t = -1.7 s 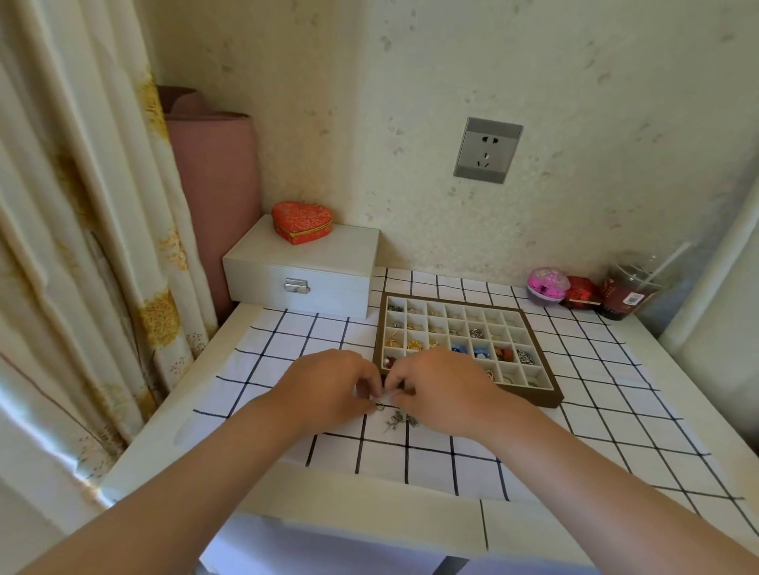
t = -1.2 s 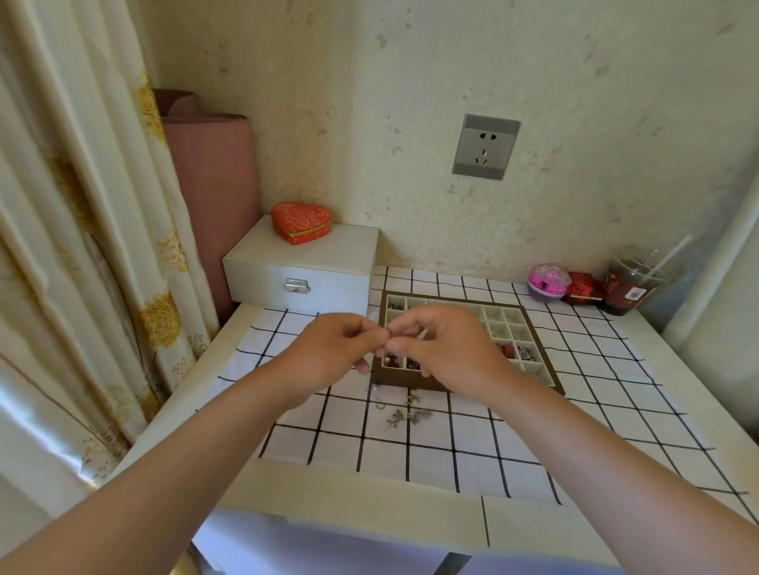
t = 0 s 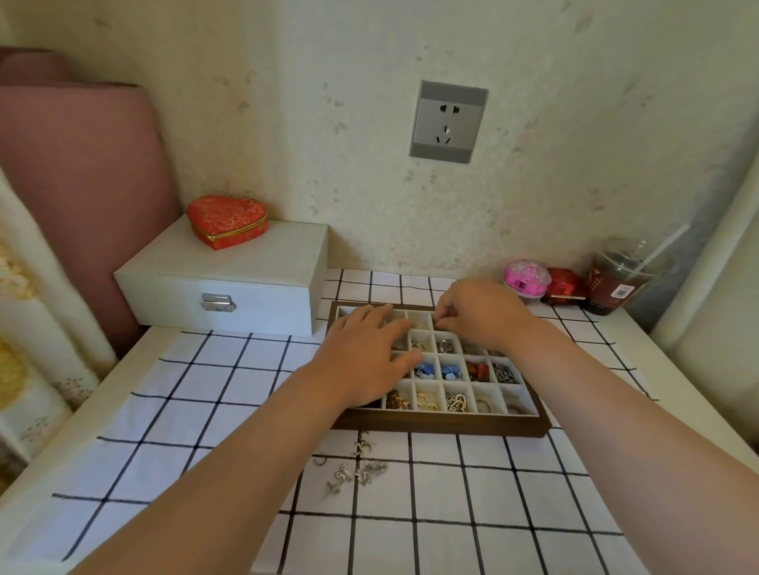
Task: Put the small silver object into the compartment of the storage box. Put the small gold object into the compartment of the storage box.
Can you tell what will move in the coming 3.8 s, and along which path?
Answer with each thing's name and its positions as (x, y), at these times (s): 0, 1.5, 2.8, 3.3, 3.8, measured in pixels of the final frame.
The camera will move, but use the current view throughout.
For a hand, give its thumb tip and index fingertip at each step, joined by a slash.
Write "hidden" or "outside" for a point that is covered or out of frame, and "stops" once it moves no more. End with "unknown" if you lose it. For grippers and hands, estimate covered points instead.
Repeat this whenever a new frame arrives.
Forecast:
tiny gold earring: hidden (306, 435) (386, 312) (427, 292) (437, 320)
left hand: (420, 350)/(414, 312) (308, 442)/(309, 427) (388, 314)/(395, 324) (419, 284)/(428, 293) (415, 343)/(411, 307)
right hand: (437, 319)/(433, 322) (339, 451)/(325, 456) (389, 309)/(385, 299) (428, 294)/(426, 285) (442, 319)/(437, 327)

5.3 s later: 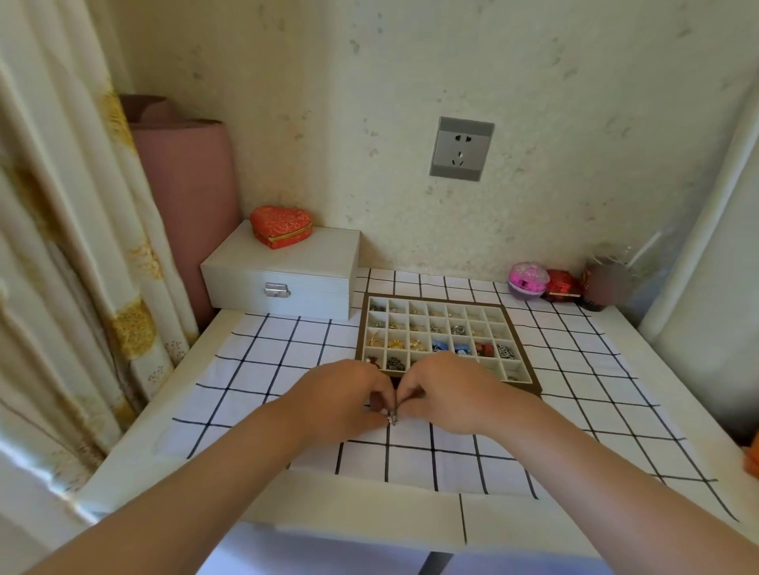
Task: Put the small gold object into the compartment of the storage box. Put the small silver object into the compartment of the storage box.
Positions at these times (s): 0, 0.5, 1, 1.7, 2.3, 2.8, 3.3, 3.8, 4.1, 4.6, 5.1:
small silver charm earring: (393, 416) (405, 373) (408, 327) (485, 286) (468, 313) hidden hidden hidden hidden hidden hidden
small gold earring: (392, 396) (392, 396) (392, 396) (392, 396) (392, 396) (392, 396) (392, 396) (392, 397) (391, 371) (411, 302) (480, 298)
left hand: (394, 416)/(402, 407) (404, 381)/(409, 369) (408, 332)/(409, 323) (441, 309)/(446, 299) (446, 332)/(443, 304) (441, 330)/(439, 305) (408, 341)/(418, 339) (375, 399)/(384, 388) (383, 375)/(388, 364) (410, 302)/(413, 301) (438, 307)/(445, 300)
right hand: (394, 407)/(391, 410) (403, 366)/(402, 374) (409, 331)/(400, 322) (485, 279)/(482, 281) (469, 308)/(466, 310) (485, 311)/(467, 312) (427, 349)/(417, 349) (394, 388)/(383, 389) (394, 375)/(393, 373) (413, 305)/(409, 298) (478, 293)/(475, 294)

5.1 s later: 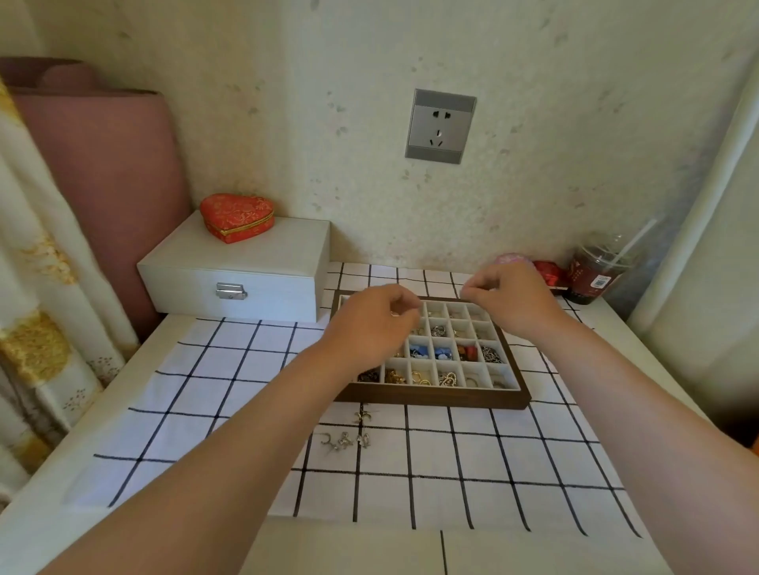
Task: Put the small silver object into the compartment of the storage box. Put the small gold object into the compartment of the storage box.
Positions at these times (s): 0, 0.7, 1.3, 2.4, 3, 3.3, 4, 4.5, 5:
small gold earring: (463, 294) (452, 314) hidden hidden hidden hidden hidden hidden hidden
small silver stud earring: (363, 441) (363, 441) (363, 441) (356, 436) (366, 426) (358, 383) (418, 282) (466, 293) (455, 308)
left hand: (416, 308)/(424, 298) (429, 330)/(428, 308) (426, 331)/(426, 307) (350, 431)/(361, 432) (355, 435)/(359, 434) (352, 382)/(361, 382) (415, 285)/(416, 278) (433, 311)/(436, 292) (433, 327)/(432, 296)
right hand: (461, 289)/(458, 291) (462, 306)/(448, 315) (461, 299)/(447, 305) (362, 437)/(357, 434) (370, 428)/(369, 424) (360, 381)/(362, 383) (420, 288)/(417, 284) (464, 288)/(460, 293) (474, 302)/(472, 315)

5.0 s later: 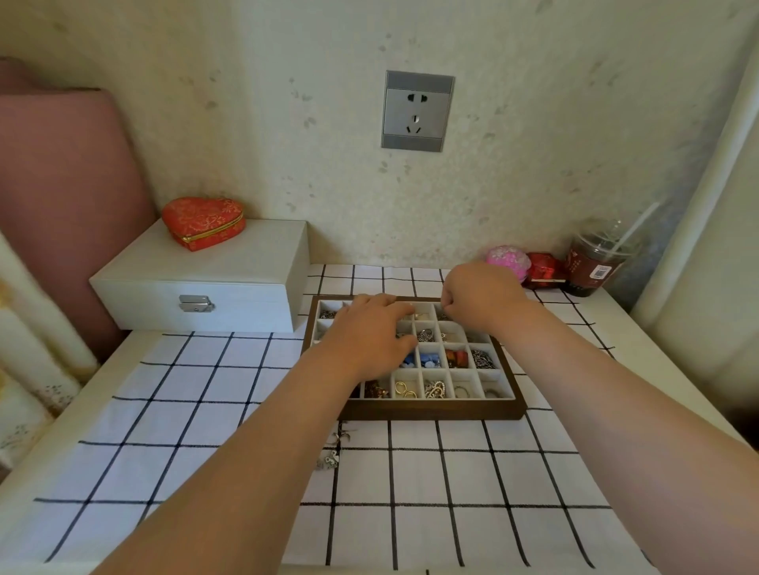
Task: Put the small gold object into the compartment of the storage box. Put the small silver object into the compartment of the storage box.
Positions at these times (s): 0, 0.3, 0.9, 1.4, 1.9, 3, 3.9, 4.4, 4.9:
small silver cluster earring: (331, 460) (331, 460) (331, 460) (331, 460) (326, 457) (392, 265) (448, 303) (444, 315) hidden
left hand: (418, 332)/(416, 297) (417, 330)/(416, 297) (409, 318)/(412, 299) (323, 395)/(329, 400) (316, 467)/(325, 460) (388, 258)/(396, 257) (433, 292)/(453, 298) (427, 299)/(448, 295) (425, 297)/(439, 300)
right hand: (463, 301)/(462, 316) (454, 301)/(455, 315) (435, 290)/(423, 296) (355, 414)/(340, 414) (328, 462)/(321, 461) (395, 265)/(395, 261) (450, 302)/(449, 300) (452, 308)/(457, 324) (448, 309)/(446, 320)

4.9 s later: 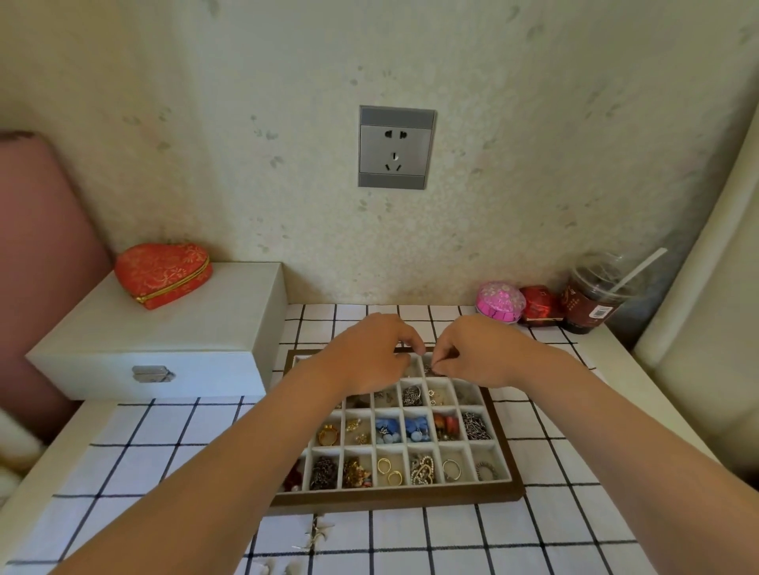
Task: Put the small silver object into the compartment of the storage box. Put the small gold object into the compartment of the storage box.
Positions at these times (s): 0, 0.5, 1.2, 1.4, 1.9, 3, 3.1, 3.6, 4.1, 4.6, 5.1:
tiny metal earring: (431, 366) (426, 338) (383, 387) (379, 397) hidden hidden hidden hidden hidden hidden hidden
small silver triangular earring: (292, 569) (292, 569) (292, 569) (292, 569) (292, 569) (279, 553) (286, 526) (355, 385) (436, 356) (434, 367) hidden
left hand: (410, 352)/(426, 354) (430, 350)/(424, 332) (375, 385)/(387, 369) (365, 385)/(379, 363) (357, 391)/(377, 371) outside/(276, 555) (280, 536)/(281, 530) (351, 393)/(353, 383) (412, 389)/(408, 352) (398, 385)/(402, 353) (371, 396)/(385, 367)
right hand: (437, 363)/(434, 375) (426, 328)/(431, 345) (381, 382)/(383, 392) (381, 389)/(382, 402) (395, 384)/(373, 396) outside/(268, 574) (271, 556)/(275, 551) (349, 396)/(344, 392) (433, 358)/(433, 363) (445, 366)/(435, 377) (430, 358)/(415, 361)

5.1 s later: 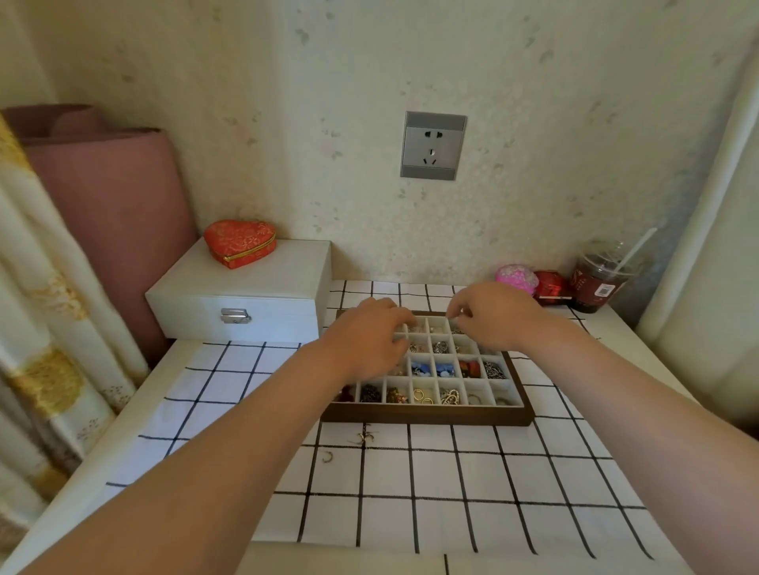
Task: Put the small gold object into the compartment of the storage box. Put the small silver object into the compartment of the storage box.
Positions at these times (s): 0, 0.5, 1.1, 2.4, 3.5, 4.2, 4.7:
small silver crescent earring: (327, 456) (327, 456) (338, 443) (474, 323) hidden hidden hidden
small gold star earring: (364, 437) (364, 437) (364, 437) (364, 437) (368, 444) (376, 361) (456, 303)
left hand: (409, 336)/(420, 317) (341, 422)/(346, 420) (330, 447)/(331, 448) (445, 387)/(435, 329) (355, 446)/(365, 441) (371, 358)/(371, 377) (436, 320)/(439, 316)
right hand: (457, 313)/(444, 318) (373, 404)/(356, 404) (344, 444)/(329, 436) (476, 319)/(472, 326) (370, 432)/(362, 430) (375, 368)/(370, 365) (456, 304)/(456, 302)

